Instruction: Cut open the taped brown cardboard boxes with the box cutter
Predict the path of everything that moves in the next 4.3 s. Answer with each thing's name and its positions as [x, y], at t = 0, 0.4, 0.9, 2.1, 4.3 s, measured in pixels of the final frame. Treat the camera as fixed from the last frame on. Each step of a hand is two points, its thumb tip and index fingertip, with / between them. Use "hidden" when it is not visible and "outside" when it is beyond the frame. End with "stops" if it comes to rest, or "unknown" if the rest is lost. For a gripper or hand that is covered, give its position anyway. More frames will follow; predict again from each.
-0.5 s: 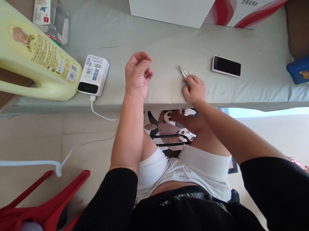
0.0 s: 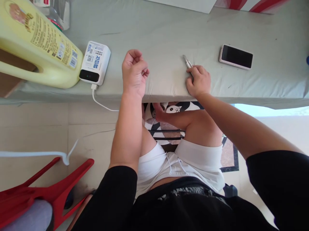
silver box cutter: [188, 64] [188, 63] [188, 65] [184, 68] hidden
left hand: [148, 57]/[139, 56] [153, 57]/[145, 54] [148, 55]/[141, 52] [119, 49]/[113, 58] [110, 48]/[114, 51]

